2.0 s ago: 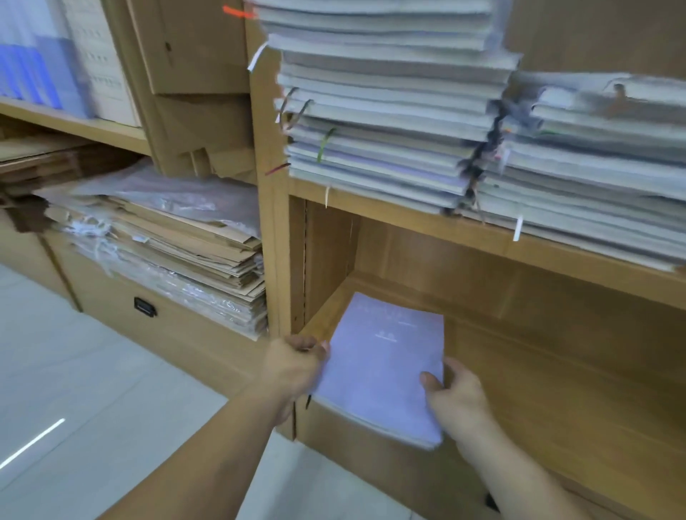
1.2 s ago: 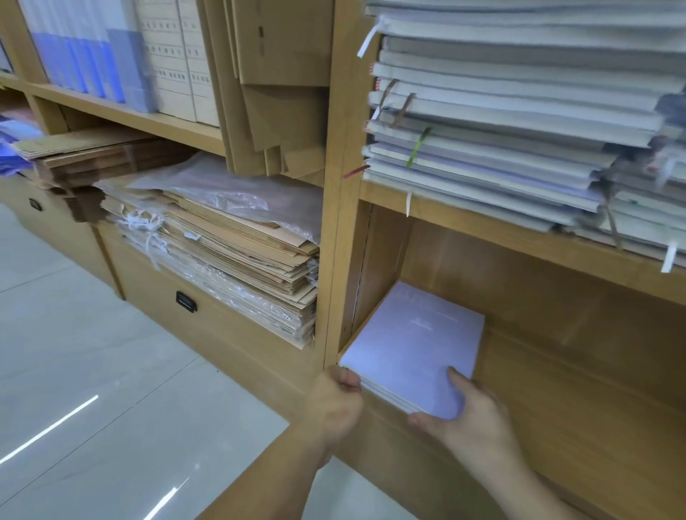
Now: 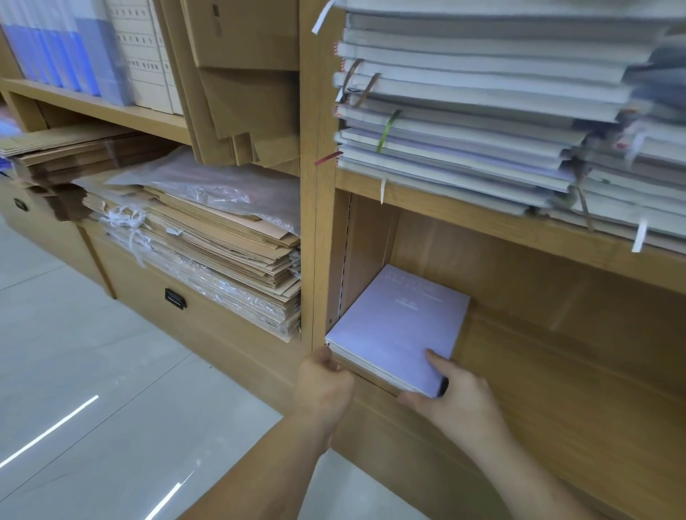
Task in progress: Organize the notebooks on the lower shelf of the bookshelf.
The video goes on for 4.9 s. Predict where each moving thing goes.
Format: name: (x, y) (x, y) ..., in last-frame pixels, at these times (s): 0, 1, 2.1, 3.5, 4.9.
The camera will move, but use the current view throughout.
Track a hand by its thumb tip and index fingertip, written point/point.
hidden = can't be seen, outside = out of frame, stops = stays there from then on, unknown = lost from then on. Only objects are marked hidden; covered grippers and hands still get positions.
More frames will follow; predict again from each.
plain lavender notebook stack: (401, 327) (471, 355) stops
beige photo-cover notebook stack: hidden outside outside outside (642, 414)
left hand: (343, 372)/(346, 364) outside outside outside (536, 429)/(538, 388)

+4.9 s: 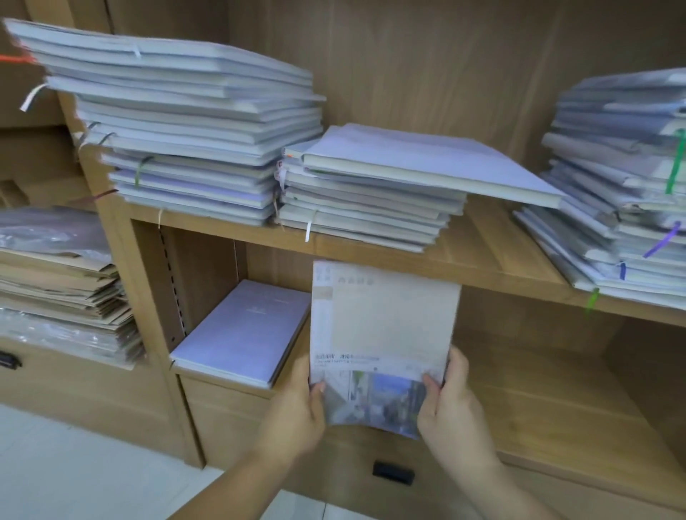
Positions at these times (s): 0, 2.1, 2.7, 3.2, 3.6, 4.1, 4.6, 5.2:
beige photo-cover notebook stack: (381, 348) (341, 349) (336, 352) stops
lilac illustrated notebook stack: (418, 166) (418, 166) (418, 166) (418, 166) (410, 151) (409, 154) (407, 157) (415, 171)
left hand: (321, 379)/(323, 349) (280, 407)/(284, 401) (301, 404)/(310, 404) (313, 169)/(298, 140) (348, 147)/(313, 153) (366, 168)/(337, 162) (344, 169)/(350, 160) (330, 106)/(328, 185)
right hand: (427, 381)/(437, 345) (328, 410)/(359, 362) (351, 391)/(371, 400) (533, 163)/(598, 190) (460, 165)/(476, 156) (475, 145)/(489, 146) (468, 131)/(495, 134) (499, 155)/(511, 177)

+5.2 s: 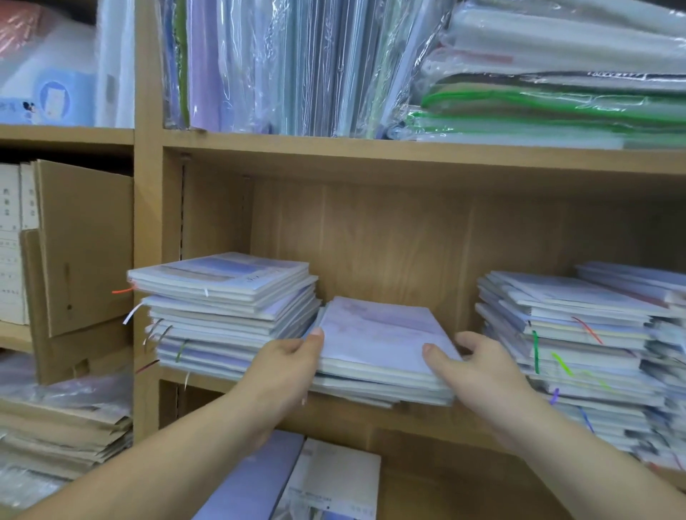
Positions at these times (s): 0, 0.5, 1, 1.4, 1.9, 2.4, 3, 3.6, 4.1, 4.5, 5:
lilac illustrated notebook stack: (381, 343) (386, 338) (449, 377) outside outside outside outside outside outside outside outside
left hand: (319, 323)/(318, 365) (348, 331)/(342, 332) (394, 501)/(374, 426) outside outside/(420, 487) outside/(404, 494) outside outside outside outside outside
right hand: (428, 346)/(438, 360) (431, 338)/(446, 362) (525, 452)/(535, 359) outside outside/(535, 517) outside outside outside outside outside outside

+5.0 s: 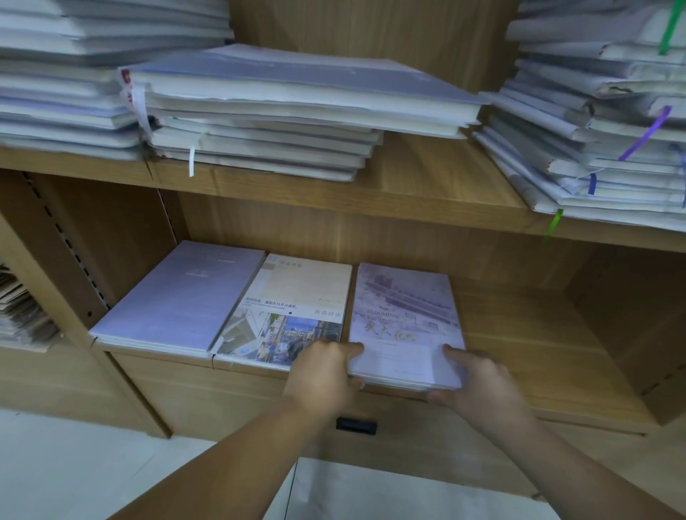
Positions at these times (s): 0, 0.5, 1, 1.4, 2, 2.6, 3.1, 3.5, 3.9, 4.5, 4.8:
navy and white notebook stack: (305, 88) (305, 88) (305, 88) (305, 88) (317, 64) (326, 58) (317, 51) (330, 73) (345, 129) (525, 357) (611, 356)
left hand: (361, 373)/(359, 346) (363, 372)/(362, 345) (356, 386)/(351, 379) (304, 380)/(301, 315) (228, 74)/(176, 19) (227, 56)/(184, 2) (193, 29)/(180, 27) outside/(195, 22) (207, 148)/(236, 112) (423, 413)/(420, 316) (516, 398)/(515, 331)
right hand: (424, 394)/(444, 342) (425, 394)/(445, 343) (438, 390)/(454, 347) (361, 374)/(386, 370) (329, 79)/(402, 52) (355, 23)/(416, 50) (324, 85)/(398, 47) (419, 37)/(428, 44) (465, 173)/(446, 102) (611, 483)/outside (673, 429)/outside

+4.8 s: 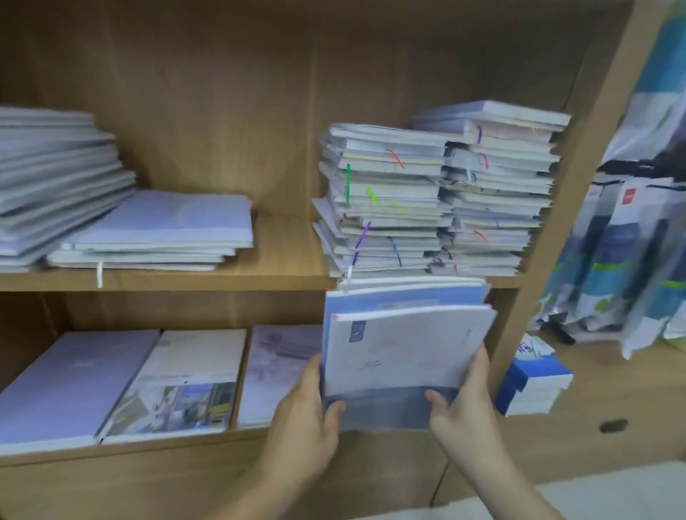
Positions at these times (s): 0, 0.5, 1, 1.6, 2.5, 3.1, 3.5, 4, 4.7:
navy and white notebook stack: (401, 358) (417, 361) (429, 364) (421, 361) (423, 397) (399, 373) (398, 369) (400, 368) (403, 364)
left hand: (343, 399)/(335, 353) (373, 377)/(370, 346) (383, 387)/(375, 354) (375, 374)/(369, 347) (382, 394)/(382, 375) (365, 353)/(360, 361) (358, 364)/(359, 371) (386, 412)/(376, 397) (375, 404)/(379, 374)
right hand: (427, 393)/(468, 327) (438, 380)/(467, 338) (454, 388)/(485, 352) (440, 383)/(467, 351) (460, 408)/(464, 374) (419, 369)/(428, 354) (422, 370)/(430, 359) (428, 418)/(440, 379) (434, 413)/(441, 375)

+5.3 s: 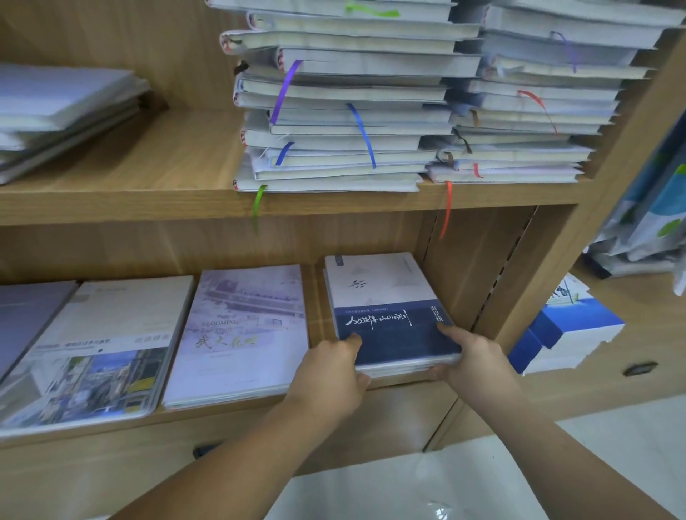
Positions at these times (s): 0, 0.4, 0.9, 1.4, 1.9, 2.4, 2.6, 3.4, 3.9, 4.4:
lilac illustrated notebook stack: (240, 333) (240, 333) (240, 333) (240, 333) (240, 333) (243, 330) (245, 329) (248, 327) (256, 326) (256, 326)
navy and white notebook stack: (390, 313) (389, 312) (387, 312) (389, 312) (392, 307) (404, 304) stops
left hand: (364, 365)/(358, 335) (367, 360)/(356, 338) (360, 365)/(357, 334) (361, 367)/(360, 324) (341, 382)/(338, 382) (188, 399)/(181, 373) (184, 405)/(176, 392) (187, 396)/(184, 391) (43, 491)/(63, 452) outside
right hand: (431, 367)/(439, 319) (444, 363)/(445, 333) (443, 367)/(443, 328) (444, 363)/(449, 326) (452, 353)/(446, 326) (263, 389)/(290, 337) (258, 393)/(286, 350) (264, 394)/(285, 371) (86, 436)/(130, 389) (72, 438)/(117, 378)

